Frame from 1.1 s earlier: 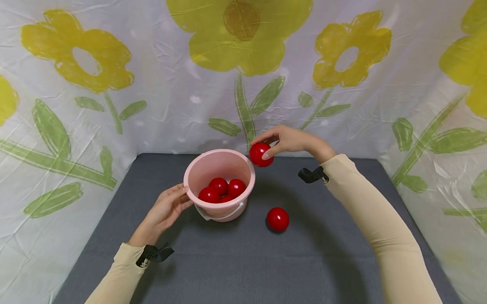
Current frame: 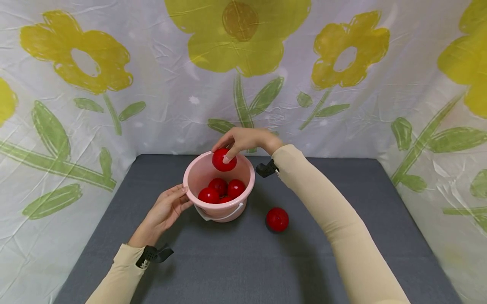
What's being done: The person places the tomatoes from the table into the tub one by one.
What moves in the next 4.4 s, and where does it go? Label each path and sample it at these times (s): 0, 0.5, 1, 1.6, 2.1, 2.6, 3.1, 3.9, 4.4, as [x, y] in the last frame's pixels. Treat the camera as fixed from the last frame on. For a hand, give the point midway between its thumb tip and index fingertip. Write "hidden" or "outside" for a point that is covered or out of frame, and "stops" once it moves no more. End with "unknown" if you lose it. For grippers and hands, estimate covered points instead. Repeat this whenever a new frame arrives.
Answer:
red tomato: [224, 160] [217, 167] [216, 173] [219, 180] stops
right hand: [214, 155] [206, 163] [205, 169] [207, 173] [210, 165] [227, 155] [254, 159] [268, 204] [265, 218]

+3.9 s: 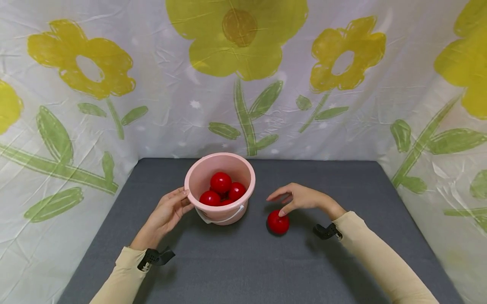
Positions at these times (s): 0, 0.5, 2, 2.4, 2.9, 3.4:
red tomato: [278, 222] [278, 222] [280, 200] [278, 182] [266, 168] [250, 157]
right hand: [269, 206] [267, 221] [268, 198] [266, 180] [254, 165] [238, 154]

